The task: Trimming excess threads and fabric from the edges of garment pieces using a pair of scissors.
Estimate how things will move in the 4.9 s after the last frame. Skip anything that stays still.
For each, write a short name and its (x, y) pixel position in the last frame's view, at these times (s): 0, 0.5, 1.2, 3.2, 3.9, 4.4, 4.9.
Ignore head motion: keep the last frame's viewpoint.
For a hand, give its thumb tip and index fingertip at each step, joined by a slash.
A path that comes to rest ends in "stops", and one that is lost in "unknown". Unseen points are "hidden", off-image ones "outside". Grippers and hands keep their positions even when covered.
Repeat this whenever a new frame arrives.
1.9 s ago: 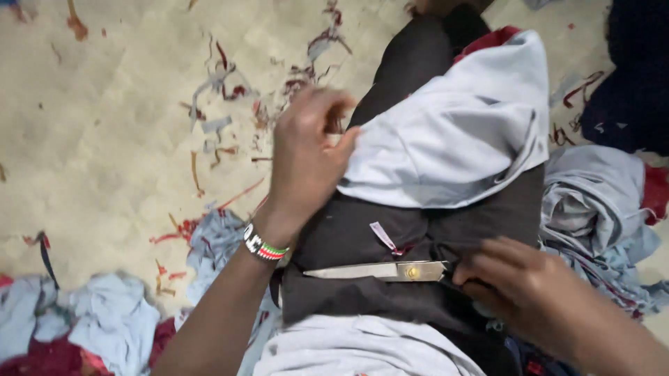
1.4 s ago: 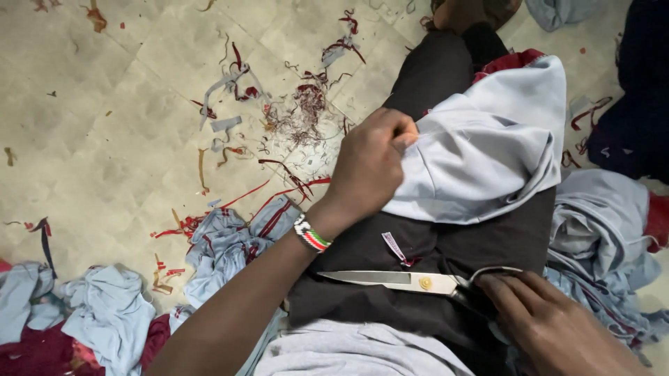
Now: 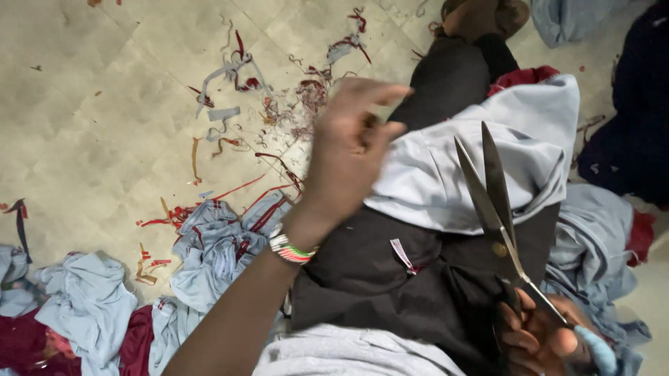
light blue shirt with maroon sleeves: (491, 157) (515, 162) (508, 162) (515, 166) (505, 157) stops
large tailor's scissors with cloth-wrapped handle: (502, 249) (477, 245) (473, 270) outside (502, 227) (496, 247) (495, 261)
left hand: (394, 128)/(409, 90) (430, 150)/(439, 151) (401, 150)/(404, 151) (385, 111)/(408, 100) (417, 187)/(426, 186) (413, 181)/(422, 179) (415, 185)/(418, 183)
right hand: (560, 332)/(510, 313) (508, 301)/(498, 316) (517, 357)/(490, 337) (593, 271)/(623, 243) (493, 315)/(504, 305) (505, 331)/(512, 325) (528, 354)/(520, 345)

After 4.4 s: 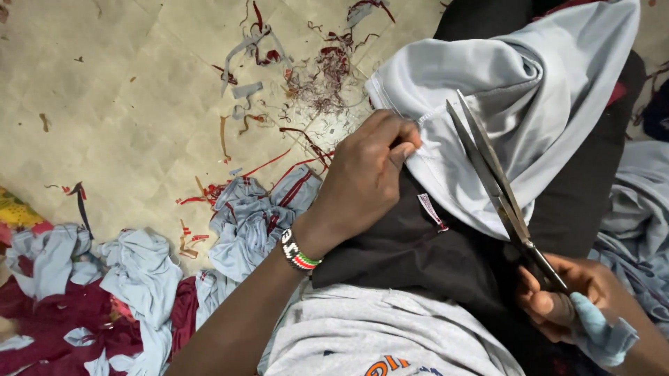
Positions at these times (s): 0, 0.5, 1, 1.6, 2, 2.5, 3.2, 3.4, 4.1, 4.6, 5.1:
light blue shirt with maroon sleeves: (512, 110) (512, 111) (511, 113) (511, 114) (509, 115) (507, 116) (518, 120) (507, 119) (503, 123) (519, 112) (516, 108)
large tailor's scissors with cloth-wrapped handle: (509, 214) (509, 229) (491, 258) (482, 259) (488, 265) (465, 233) (512, 187) (501, 196) (459, 235) (517, 232) (506, 266)
left hand: (405, 149)/(415, 147) (409, 154)/(412, 151) (402, 162)/(404, 158) (396, 164)/(400, 153) (403, 153)/(406, 153) (394, 170)/(397, 170) (321, 132)/(317, 112) (394, 160)/(401, 138) (374, 158)/(377, 151) (444, 174)/(447, 165) (398, 163)/(401, 156)
right hand: (523, 301)/(532, 294) (548, 324)/(541, 314) (560, 344)/(548, 335) (544, 346)/(537, 334) (564, 344)/(543, 329) (543, 283)/(516, 301) (500, 302)/(532, 284) (507, 294)/(526, 284) (522, 300)/(508, 303) (557, 323)/(551, 313) (572, 344)/(542, 332)

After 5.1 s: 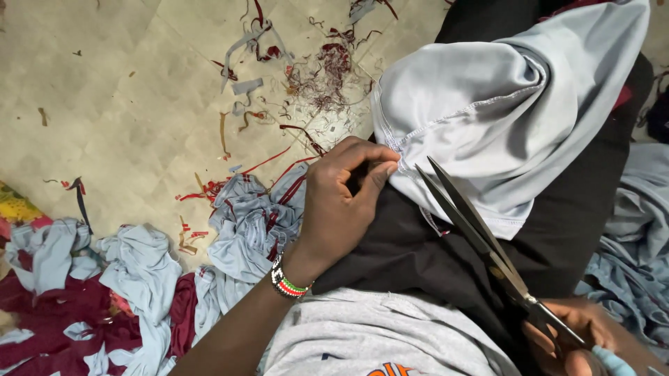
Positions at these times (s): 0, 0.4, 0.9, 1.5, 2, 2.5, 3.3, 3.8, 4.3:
light blue shirt with maroon sleeves: (512, 113) (495, 105) (487, 86) (601, 197) (665, 175) (597, 112) (463, 96) (491, 79) (494, 79)
large tailor's scissors with cloth-wrapped handle: (502, 267) (496, 212) (459, 96) outside outside outside (514, 130) (492, 201) (464, 180)
left hand: (393, 167)/(395, 160) (337, 141)/(341, 143) (390, 150)/(369, 114) (565, 148)/(604, 121) (522, 105)/(581, 73) outside (399, 112)/(409, 104) (396, 104)/(401, 103) (393, 116)/(402, 113)
right hand: (566, 346)/(536, 334) (503, 325)/(526, 306) (444, 196)/(463, 160) (643, 273)/outside outside (661, 288)/outside (479, 221)/(501, 208) (552, 282)/(541, 285) (533, 241)/(495, 240)

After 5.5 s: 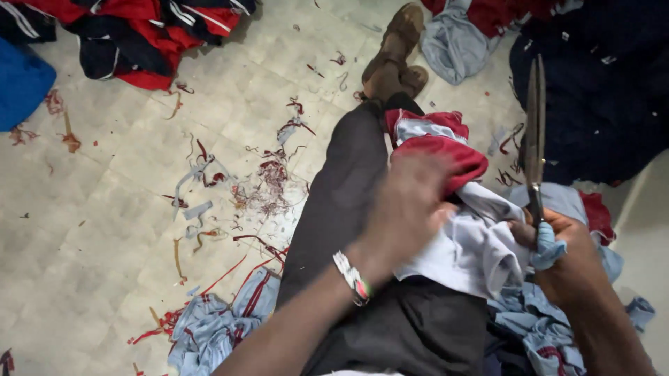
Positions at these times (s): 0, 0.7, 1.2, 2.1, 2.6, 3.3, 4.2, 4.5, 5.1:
light blue shirt with maroon sleeves: (460, 209) (451, 205) (437, 194) (434, 166) (429, 174) (442, 184) (442, 190) (443, 189) (439, 184)
large tailor's scissors with cloth-wrapped handle: (534, 172) (565, 229) (477, 151) (471, 159) (423, 143) (439, 159) (403, 154) (397, 154) (432, 274)
left hand: (449, 218)/(452, 180) (337, 147)/(341, 129) (373, 138)/(379, 136) (347, 162)/(335, 168) (362, 190)/(357, 203) (341, 182)/(352, 177) (338, 198)/(346, 197) (355, 207)/(355, 194) (343, 200)/(344, 195)
right hand: (511, 229)/(511, 231) (555, 301)/(554, 270) (477, 205)/(495, 201) (446, 223)/(459, 213) (399, 193)/(412, 191) (395, 207)/(416, 207) (375, 217)/(399, 215) (373, 218)/(396, 215) (495, 339)/(485, 338)

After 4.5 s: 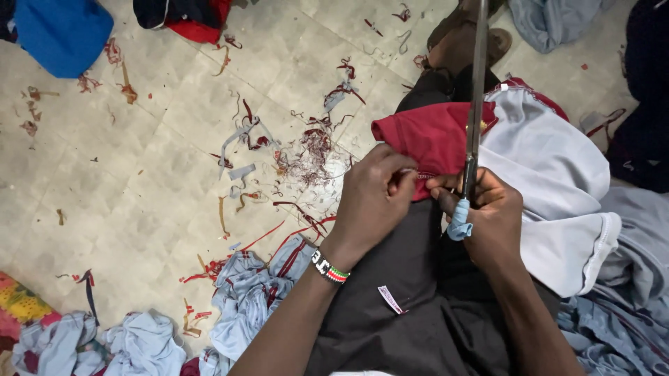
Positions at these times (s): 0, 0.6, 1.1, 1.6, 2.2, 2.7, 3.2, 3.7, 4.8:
large tailor's scissors with cloth-wrapped handle: (475, 125) (475, 260) (469, 272) (444, 240) (450, 241) (446, 261) (436, 248) (469, 233) (481, 241)
left hand: (413, 180)/(415, 165) (401, 170)/(404, 164) (400, 169)/(402, 164) (392, 172)/(400, 168) (390, 168)/(395, 162) (386, 167)/(391, 163) (386, 168)/(389, 164) (320, 161)/(322, 153) (333, 152)/(328, 168)
right hand: (429, 194)/(458, 196) (537, 342)/(521, 335) (541, 343)/(503, 345) (511, 292)/(484, 318) (493, 295)/(492, 321) (509, 319)/(493, 339) (488, 297)/(482, 320) (474, 331)/(483, 326) (470, 327)/(494, 328)

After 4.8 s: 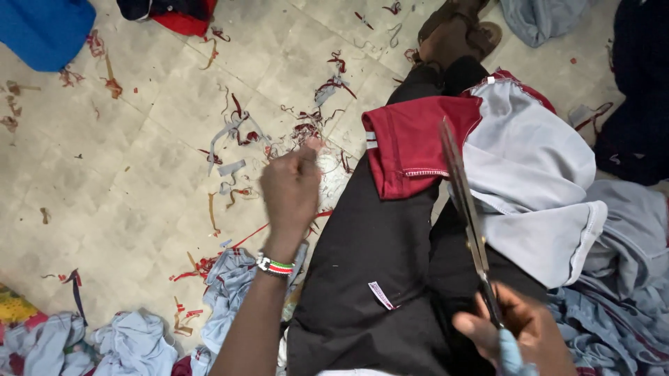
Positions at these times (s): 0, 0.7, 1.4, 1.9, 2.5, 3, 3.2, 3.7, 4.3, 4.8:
light blue shirt with maroon sleeves: (500, 167) (492, 166) (493, 169) (498, 162) (512, 157) (523, 162) (531, 167) (517, 166) stops
large tailor's scissors with cloth-wrapped handle: (474, 238) (459, 191) (472, 222) (437, 133) (517, 95) (524, 73) (504, 78) (491, 79) (479, 76) (472, 74)
left hand: (323, 150)/(318, 167) (377, 173)/(383, 168) (364, 168)/(369, 168) (387, 176)/(383, 172) (417, 155)/(440, 119) (407, 146)/(436, 125) (447, 166)/(443, 140) (340, 130)/(347, 123) (405, 156)/(406, 154) (398, 158)/(402, 154)
right hand: (463, 324)/(486, 324) (442, 278)/(467, 285) (453, 304)/(477, 309) (409, 216)/(426, 198) (451, 175)/(477, 177) (456, 149)/(479, 154) (450, 149)/(468, 151) (433, 154)/(454, 155) (429, 155)/(449, 155) (426, 154)/(443, 156)

